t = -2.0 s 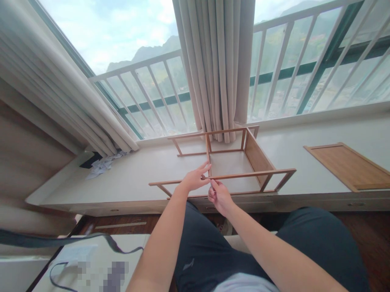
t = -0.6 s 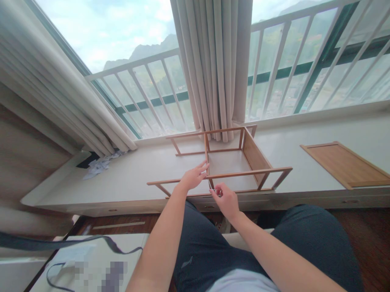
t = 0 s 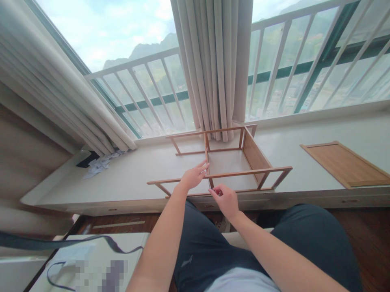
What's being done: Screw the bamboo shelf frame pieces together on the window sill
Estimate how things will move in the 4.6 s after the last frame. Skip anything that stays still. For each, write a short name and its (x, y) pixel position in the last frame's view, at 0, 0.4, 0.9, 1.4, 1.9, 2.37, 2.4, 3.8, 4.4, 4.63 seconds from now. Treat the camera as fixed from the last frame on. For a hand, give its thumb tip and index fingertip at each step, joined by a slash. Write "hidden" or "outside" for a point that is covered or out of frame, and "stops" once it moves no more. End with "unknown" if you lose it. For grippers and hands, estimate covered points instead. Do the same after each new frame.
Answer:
right hand: (210, 189)/(214, 193) (211, 188)/(212, 196) (209, 186)/(207, 191) (207, 189)/(206, 194) (208, 190)/(208, 196) stops

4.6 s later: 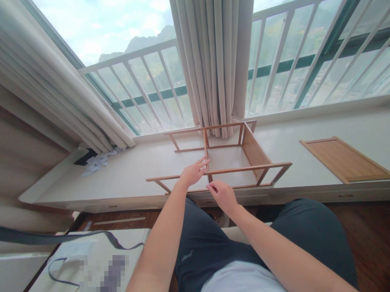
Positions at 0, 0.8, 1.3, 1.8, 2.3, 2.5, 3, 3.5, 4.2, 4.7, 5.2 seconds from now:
right hand: (209, 186)/(209, 190) (208, 185)/(209, 190) (208, 185)/(205, 192) (206, 185)/(201, 188) (204, 189)/(204, 195) (206, 187)/(211, 195) (207, 185)/(211, 193) (208, 185)/(211, 192) (208, 184)/(211, 191) (207, 185)/(212, 192) (208, 185)/(215, 190)

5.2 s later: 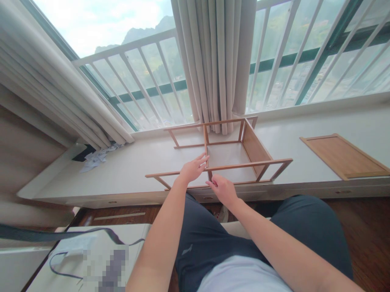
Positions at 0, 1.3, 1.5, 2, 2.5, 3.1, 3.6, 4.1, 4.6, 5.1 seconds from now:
right hand: (208, 181)/(214, 186) (205, 180)/(203, 183) (206, 181)/(204, 183) (206, 181)/(211, 190) (206, 180)/(212, 187) (207, 180)/(213, 187) (207, 180)/(212, 184) (206, 181)/(211, 186) (206, 180)/(207, 188) (205, 178)/(200, 183)

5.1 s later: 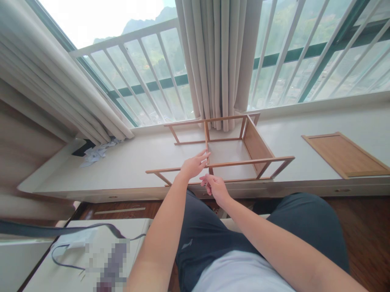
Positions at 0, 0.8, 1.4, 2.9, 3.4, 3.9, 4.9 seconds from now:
right hand: (206, 174)/(200, 180) (206, 176)/(213, 186) (205, 176)/(214, 184) (207, 174)/(211, 182) (207, 172)/(211, 184) (210, 172)/(210, 183) (207, 172)/(213, 182)

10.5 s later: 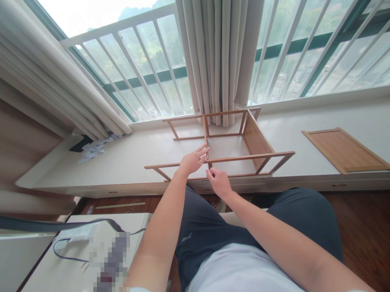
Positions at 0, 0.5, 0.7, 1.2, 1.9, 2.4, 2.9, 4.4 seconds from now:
left hand: (205, 157)/(210, 149) (205, 157)/(210, 149) (205, 157)/(210, 149) (205, 157)/(210, 149) (205, 157)/(209, 149) (201, 157)/(205, 155) (208, 164)/(207, 168) (210, 166)/(209, 169)
right hand: (207, 171)/(213, 179) (207, 171)/(211, 178) (207, 171)/(212, 178) (205, 172)/(208, 180) (208, 169)/(199, 175) (207, 169)/(202, 177) (205, 169)/(203, 179) (208, 172)/(207, 178)

